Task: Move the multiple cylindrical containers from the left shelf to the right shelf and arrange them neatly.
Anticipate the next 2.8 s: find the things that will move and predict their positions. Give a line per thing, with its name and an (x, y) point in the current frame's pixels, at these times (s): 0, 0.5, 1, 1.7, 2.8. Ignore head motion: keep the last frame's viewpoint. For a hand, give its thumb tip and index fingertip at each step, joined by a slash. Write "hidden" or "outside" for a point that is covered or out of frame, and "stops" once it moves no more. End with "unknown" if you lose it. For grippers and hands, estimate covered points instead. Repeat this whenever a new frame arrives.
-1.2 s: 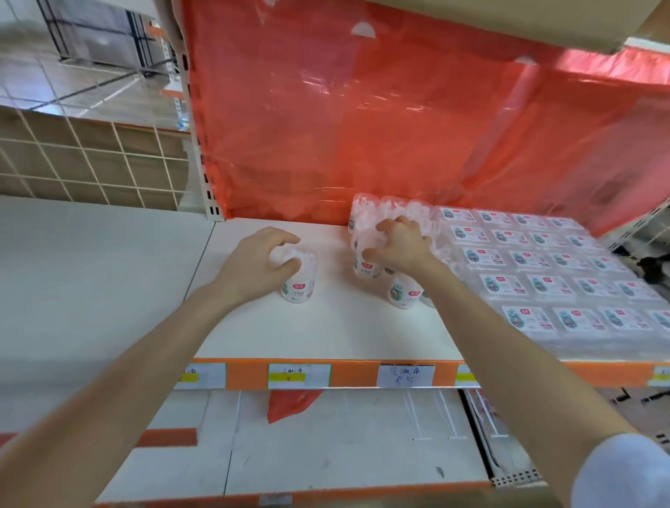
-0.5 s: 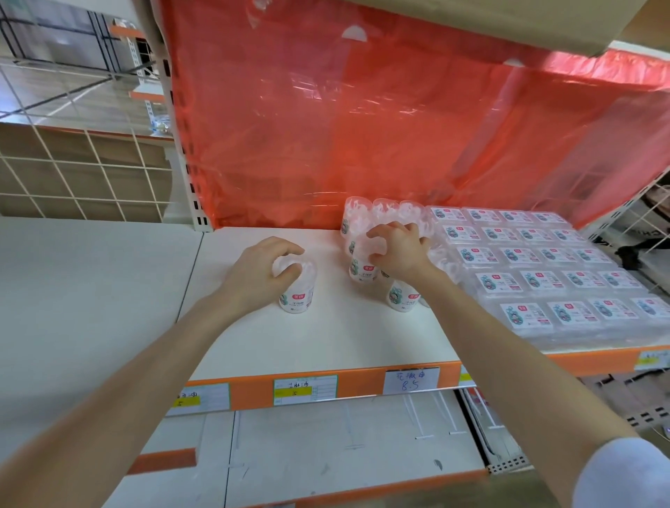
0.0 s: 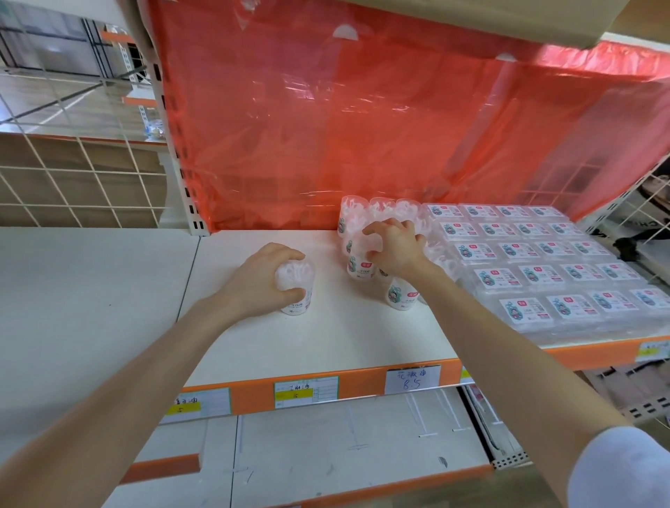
clear cylindrical container with white label: (295, 287) (336, 284) (368, 287) (370, 283) (380, 284)
left hand: (301, 289)/(302, 255) (338, 279)/(343, 249) (371, 287)/(373, 256) (371, 272)/(363, 250) (385, 265)/(385, 246)
right hand: (371, 250)/(364, 227) (399, 248)/(399, 229) (407, 255)/(404, 245) stops

